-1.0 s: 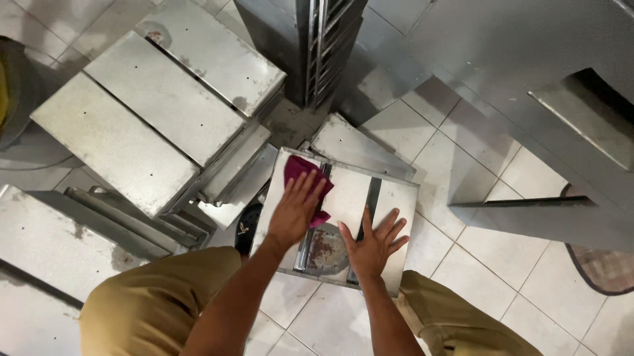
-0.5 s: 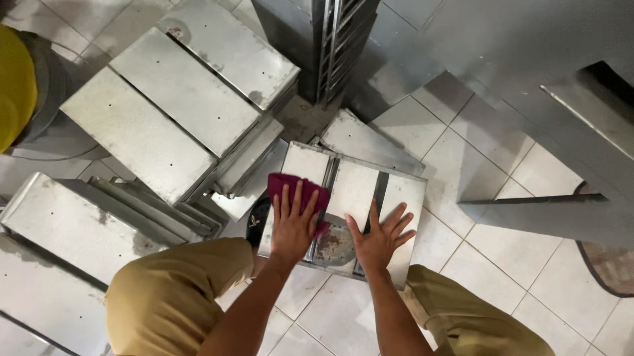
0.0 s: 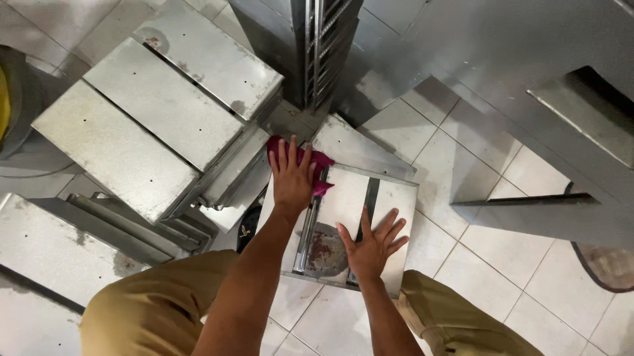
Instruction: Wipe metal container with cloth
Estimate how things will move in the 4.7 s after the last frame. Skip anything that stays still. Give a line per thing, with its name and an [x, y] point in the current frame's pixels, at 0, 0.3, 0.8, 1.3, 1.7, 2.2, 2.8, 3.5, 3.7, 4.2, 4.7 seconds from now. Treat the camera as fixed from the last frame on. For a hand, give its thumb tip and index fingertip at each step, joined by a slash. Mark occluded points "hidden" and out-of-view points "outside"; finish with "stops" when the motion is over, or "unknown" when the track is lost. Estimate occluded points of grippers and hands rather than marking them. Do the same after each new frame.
magenta cloth: [297, 162] [296, 195] [297, 182] [292, 193] [287, 211] [294, 172] [289, 192] [286, 211] [296, 170] [275, 243] [288, 210]
left hand: [316, 166]/[311, 144] [305, 214]/[314, 195] [314, 197]/[313, 170] [311, 200]/[305, 175] [302, 216]/[295, 190] [314, 179]/[309, 153] [310, 199]/[308, 174] [304, 215]/[298, 190] [313, 176]/[311, 151] [302, 249]/[294, 222] [311, 224]/[309, 193]
right hand: [339, 227]/[364, 208] [339, 227]/[364, 208] [338, 228]/[364, 209] [337, 229]/[363, 209] [338, 229]/[365, 209] [343, 243]/[394, 226] stops

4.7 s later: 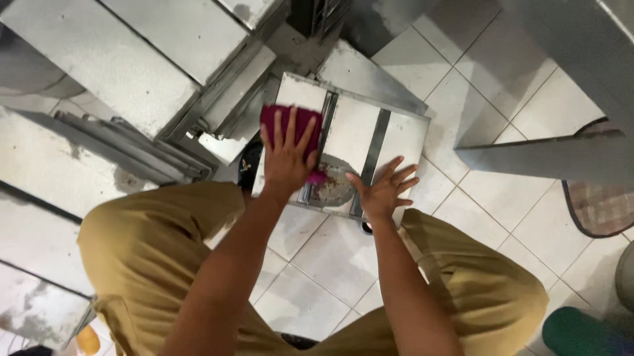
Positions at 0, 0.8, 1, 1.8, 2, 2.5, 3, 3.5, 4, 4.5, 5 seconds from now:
magenta cloth: [291, 135] [281, 175] [281, 158] [299, 115] [309, 103] [310, 93] [307, 100] [305, 127] [302, 141] [287, 124] [299, 100]
left hand: [315, 152]/[314, 118] [285, 180]/[274, 155] [286, 159]/[268, 138] [321, 134]/[330, 109] [327, 124]/[332, 107] [316, 130]/[312, 121] [318, 134]/[312, 130] [306, 168]/[304, 166] [306, 187]/[305, 178] [313, 163]/[321, 136] [322, 116]/[302, 77]

